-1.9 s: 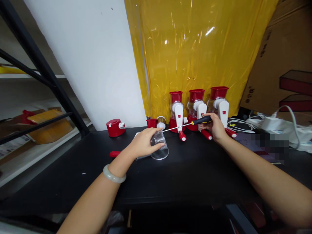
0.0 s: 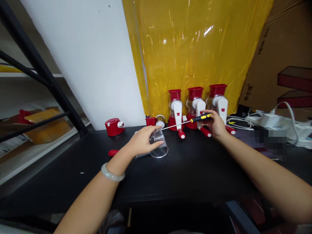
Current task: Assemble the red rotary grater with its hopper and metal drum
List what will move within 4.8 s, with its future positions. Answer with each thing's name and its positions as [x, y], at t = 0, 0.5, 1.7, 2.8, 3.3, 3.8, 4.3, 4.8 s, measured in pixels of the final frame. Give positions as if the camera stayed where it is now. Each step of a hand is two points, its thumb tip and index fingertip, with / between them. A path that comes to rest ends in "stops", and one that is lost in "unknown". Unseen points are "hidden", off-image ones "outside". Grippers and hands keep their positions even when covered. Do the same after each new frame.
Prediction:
clear plastic grater hopper housing: [157, 143] [158, 143] [127, 119] [135, 127] [139, 124] [147, 116] [158, 105] [158, 118]
black and yellow screwdriver: [195, 120] [195, 120] [204, 135] [180, 146] [185, 151] stops
red grater base with white knob: [114, 127] [114, 127] [114, 127] [114, 127] [114, 127] [126, 133] [139, 141] [156, 150]
left hand: [163, 142]/[162, 128] [163, 142]/[162, 128] [115, 105]/[113, 100] [118, 123]/[127, 123] [125, 121]/[130, 125] unknown
right hand: [207, 113]/[204, 112] [207, 111]/[203, 113] [216, 137]/[215, 130] [184, 156]/[184, 149] [149, 129]/[148, 110] [155, 114]/[152, 101] [168, 95]/[164, 82] [157, 101]/[152, 93]

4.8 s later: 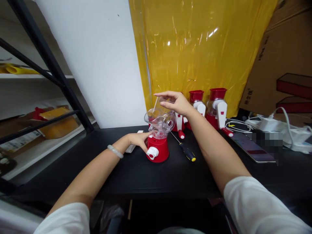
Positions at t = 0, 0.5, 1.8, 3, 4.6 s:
clear plastic grater hopper housing: [160, 119] [159, 125] [162, 108] [160, 134] [165, 136]
black and yellow screwdriver: [184, 148] [184, 148] [184, 148] [184, 148] [188, 139]
red grater base with white knob: [157, 149] [162, 147] [147, 144] [145, 151] [145, 151]
left hand: [150, 154]/[163, 134] [158, 156]/[162, 133] [145, 151]/[148, 128] [161, 145]/[159, 123] [163, 144]/[160, 121]
right hand: [159, 103]/[155, 95] [145, 109]/[147, 104] [178, 97]/[171, 101] [177, 131]/[179, 124] [192, 141]/[193, 140]

